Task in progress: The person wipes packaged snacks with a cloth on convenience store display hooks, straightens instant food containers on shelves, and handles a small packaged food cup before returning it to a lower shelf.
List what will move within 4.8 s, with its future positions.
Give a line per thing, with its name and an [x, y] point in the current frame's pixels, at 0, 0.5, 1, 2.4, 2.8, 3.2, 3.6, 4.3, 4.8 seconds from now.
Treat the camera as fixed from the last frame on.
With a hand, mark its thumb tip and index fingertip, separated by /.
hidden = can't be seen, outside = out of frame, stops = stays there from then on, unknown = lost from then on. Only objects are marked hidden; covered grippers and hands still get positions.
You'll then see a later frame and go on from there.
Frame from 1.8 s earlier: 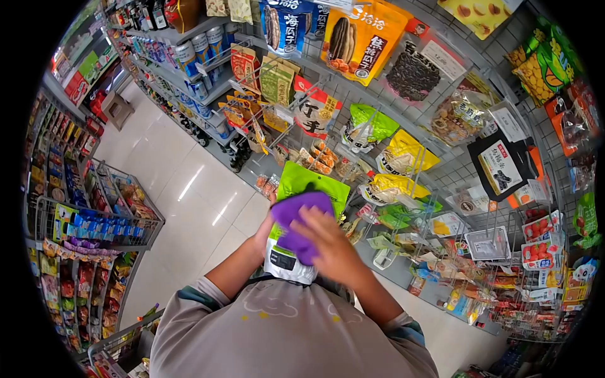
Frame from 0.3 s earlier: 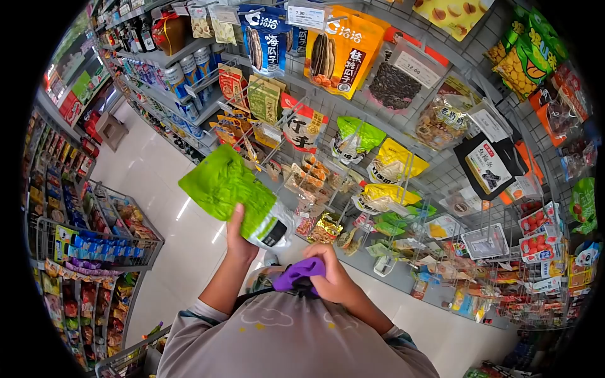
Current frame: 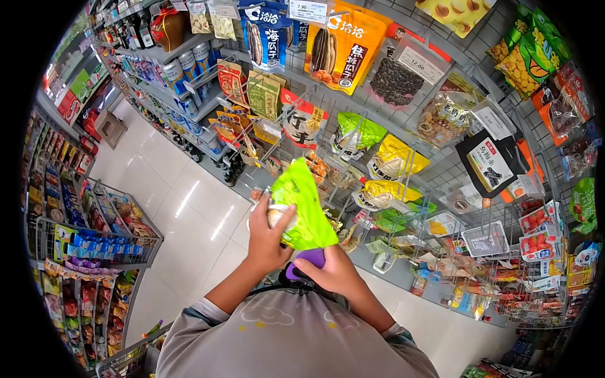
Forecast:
green and white seed pouch: [298, 210] [312, 221] [319, 241] [322, 174] [324, 173] [329, 164] [339, 160] [339, 160] [342, 147]
purple cloth with black trim: [306, 263] [320, 266] [340, 275] [352, 327] hidden hidden hidden hidden hidden
left hand: [292, 240]/[294, 206] [308, 252]/[291, 210] [312, 225]/[313, 222] [322, 151]/[321, 150] [323, 149]/[322, 149] [325, 147]/[320, 142] [281, 197]/[276, 187] [292, 220]/[291, 211] [351, 173]/[365, 152]
right hand: [299, 259]/[307, 227] [330, 238]/[328, 231] [342, 252]/[339, 246] [349, 323]/[346, 324] [345, 323]/[342, 324] [342, 323]/[342, 323] [348, 316]/[348, 316] [338, 304]/[338, 303] [334, 320]/[336, 319]

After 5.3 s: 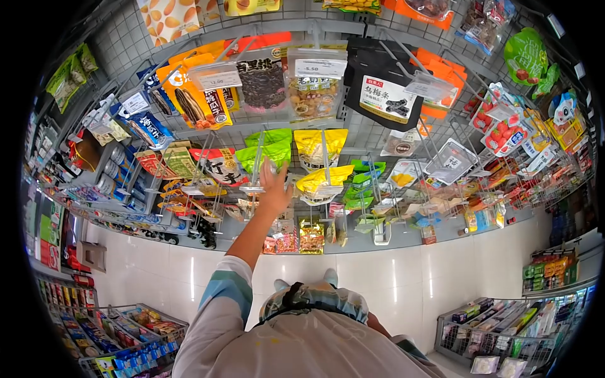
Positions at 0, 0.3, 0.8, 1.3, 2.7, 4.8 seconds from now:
yellow and white seed pouch: [323, 184] [323, 183] [321, 188] [327, 228] [323, 251] [325, 257]
purple cloth with black trim: hidden hidden [369, 324] [359, 272] [350, 286] hidden
left hand: [289, 184]/[284, 162] [314, 196]/[308, 184] [320, 202]/[316, 190] [316, 224]/[315, 223] [320, 265]/[321, 253] unknown
right hand: [358, 315]/[359, 312] [360, 317]/[360, 313] [365, 313]/[362, 312] [360, 247]/[353, 243] [333, 260]/[329, 253] [327, 276]/[325, 266]

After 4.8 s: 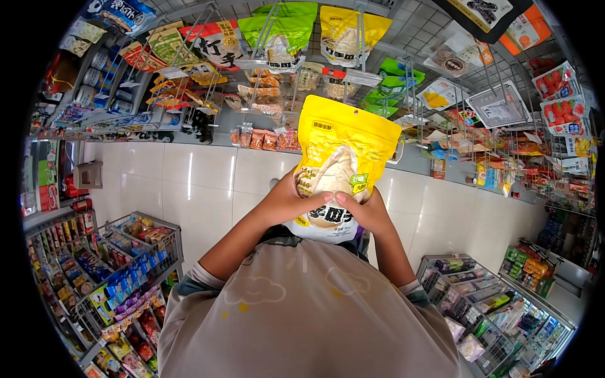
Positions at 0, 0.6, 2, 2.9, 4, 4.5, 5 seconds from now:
yellow and white seed pouch: [338, 169] [336, 171] [194, 183] [174, 194] [191, 198] [200, 174] [255, 180]
purple cloth with black trim: hidden hidden [195, 170] [170, 229] [160, 153] [187, 215] [288, 230]
right hand: [337, 195]/[335, 180] [336, 197]/[334, 181] [193, 190]/[199, 157] [181, 254]/[165, 240] [161, 173]/[155, 156] [195, 236]/[177, 217] [315, 247]/[285, 237]

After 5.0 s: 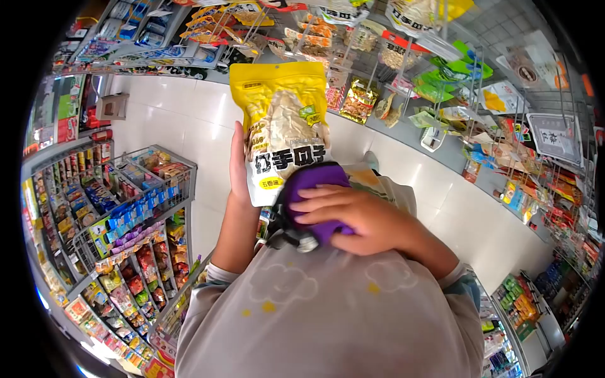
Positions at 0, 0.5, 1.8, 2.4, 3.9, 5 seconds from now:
yellow and white seed pouch: [285, 132] [365, 167] [336, 215] [335, 221] [372, 211] [381, 207]
purple cloth with black trim: [312, 203] [419, 224] [401, 252] [401, 210] [404, 262] [395, 269]
left hand: [239, 123]/[285, 112] [348, 193]/[350, 162] [311, 221]/[321, 193] [321, 230]/[321, 199] [350, 228]/[372, 203] [358, 212]/[374, 191]
right hand: [338, 230]/[306, 211] [415, 219]/[400, 194] [396, 256]/[407, 230] [399, 207]/[405, 200] [416, 279]/[401, 266] [395, 288]/[382, 279]

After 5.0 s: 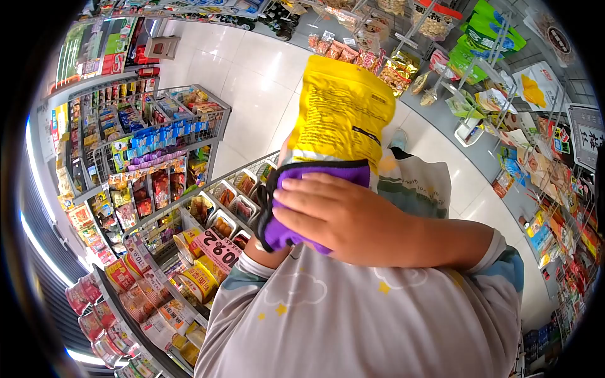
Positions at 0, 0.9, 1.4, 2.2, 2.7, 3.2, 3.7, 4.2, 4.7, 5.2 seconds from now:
yellow and white seed pouch: [336, 137] [307, 129] [269, 113] [97, 69] [118, 30] [151, 10] [129, 12] outside outside hidden
purple cloth with black trim: [312, 205] [334, 180] [358, 192] [311, 145] [267, 99] [254, 90] [251, 90] [329, 85] [408, 74] [430, 58]
left hand: [301, 130]/[334, 119] [293, 123]/[320, 115] [243, 128]/[276, 97] [244, 66]/[249, 22] [220, 58]/[256, 25] [227, 55]/[260, 23] [228, 57]/[262, 27] [310, 33]/[332, 18] [374, 16]/[383, 7] [383, 3]/outside
right hand: [311, 234]/[283, 205] [344, 189]/[337, 160] [366, 173]/[354, 133] [289, 107]/[299, 68] [255, 74]/[267, 47] [248, 65]/[272, 46] [243, 64]/[270, 46] [320, 40]/[334, 38] [388, 27]/[392, 26] [403, 11]/[405, 8]

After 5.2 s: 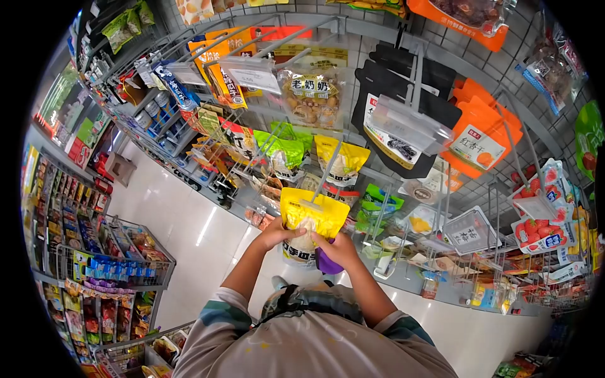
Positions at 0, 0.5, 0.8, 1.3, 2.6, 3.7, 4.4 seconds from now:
yellow and white seed pouch: [309, 225] [306, 220] [304, 217] [303, 217] [318, 203] stops
purple cloth with black trim: [330, 260] [324, 258] [324, 255] [320, 254] [317, 270] [311, 313] [370, 333]
left hand: [304, 232]/[304, 217] [294, 226]/[288, 203] [194, 204]/[192, 185] unknown
right hand: [314, 237]/[316, 229] [309, 234]/[311, 226] [311, 231]/[312, 224] [311, 227]/[313, 219] [312, 253]/[331, 241] [310, 306]/[323, 299] [379, 322]/[385, 317]

